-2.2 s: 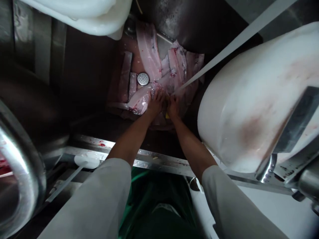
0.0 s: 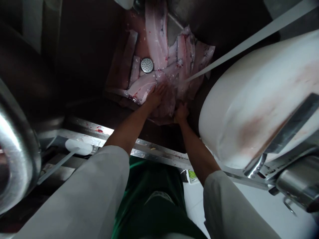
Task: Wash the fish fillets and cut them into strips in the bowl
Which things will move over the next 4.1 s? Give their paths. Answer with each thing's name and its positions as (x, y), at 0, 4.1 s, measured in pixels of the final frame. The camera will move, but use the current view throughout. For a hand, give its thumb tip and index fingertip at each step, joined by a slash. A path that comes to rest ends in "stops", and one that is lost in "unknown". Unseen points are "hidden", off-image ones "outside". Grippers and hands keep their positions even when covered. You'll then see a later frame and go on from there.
yellow and green sponge: (176, 110) (171, 132)
left hand: (164, 101)/(169, 89) (160, 101)/(161, 88)
right hand: (173, 106)/(173, 104) (163, 129)/(164, 124)

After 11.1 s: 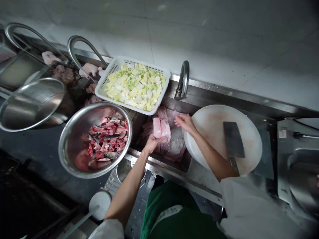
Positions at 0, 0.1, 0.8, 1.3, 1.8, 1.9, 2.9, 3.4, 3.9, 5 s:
steel cleaver: (233, 143) (233, 143) (235, 143) (247, 140) (220, 134) (212, 133) (187, 134) (249, 148) (220, 126) (221, 124)
pink fish fillet: (161, 129) (164, 129) (185, 132) (212, 145) (150, 153) (148, 155) (151, 146) (189, 148) (215, 149) (212, 148)
left hand: (167, 140)/(164, 136) (169, 142)/(166, 137) (193, 130)/(187, 120) (216, 141)/(207, 137) (155, 156)/(143, 151) (153, 156)/(142, 151) (157, 150)/(141, 140) unknown
right hand: (174, 115)/(174, 116) (168, 124)/(168, 123) (231, 155)/(233, 152) (243, 157)/(239, 154) (210, 154)/(213, 143) (204, 153)/(206, 143) (185, 154)/(181, 151) (248, 163)/(244, 162) (220, 138)/(218, 137) (223, 135)/(221, 136)

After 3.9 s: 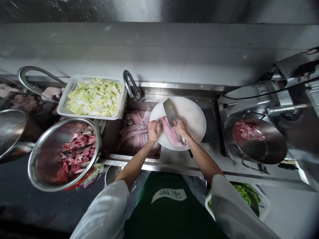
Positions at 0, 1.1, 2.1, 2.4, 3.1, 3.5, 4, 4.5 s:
steel cleaver: (171, 114) (176, 112) (180, 120) (180, 119) (180, 117) (187, 121) (188, 116) (181, 135)
left hand: (161, 125)/(160, 125) (167, 126)/(168, 122) (170, 129)/(171, 127) (170, 129)/(170, 127) (169, 128)/(170, 127) (171, 131)/(172, 131) (172, 157)/(169, 157) (165, 122)/(160, 117)
right hand: (175, 123)/(176, 123) (179, 121)/(180, 122) (183, 129)/(185, 131) (186, 127)/(187, 129) (181, 124)/(182, 125) (192, 130)/(194, 131) (193, 126)/(195, 124) (182, 144)/(182, 145)

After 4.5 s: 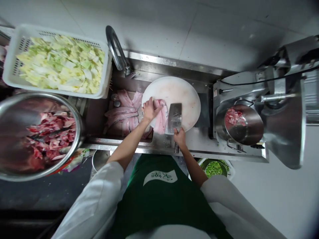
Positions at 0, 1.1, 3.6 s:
steel cleaver: (175, 119) (177, 114) (172, 108)
left hand: (159, 105)/(153, 99) (155, 104)/(152, 99) (163, 114)/(158, 103)
right hand: (175, 128)/(175, 129) (179, 125)/(180, 124) (172, 116)/(174, 118)

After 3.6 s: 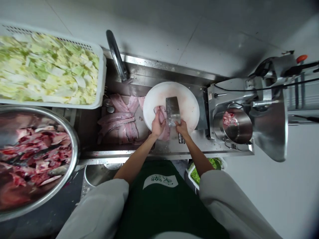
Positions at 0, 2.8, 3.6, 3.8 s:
steel cleaver: (173, 112) (159, 109) (163, 106) (159, 110)
pink fish fillet: (163, 123) (150, 122) stops
left hand: (165, 120)/(160, 109) (151, 120)/(147, 115) stops
right hand: (174, 120)/(175, 123) (162, 119)/(163, 118) (166, 118)/(168, 118) (162, 120)/(163, 119)

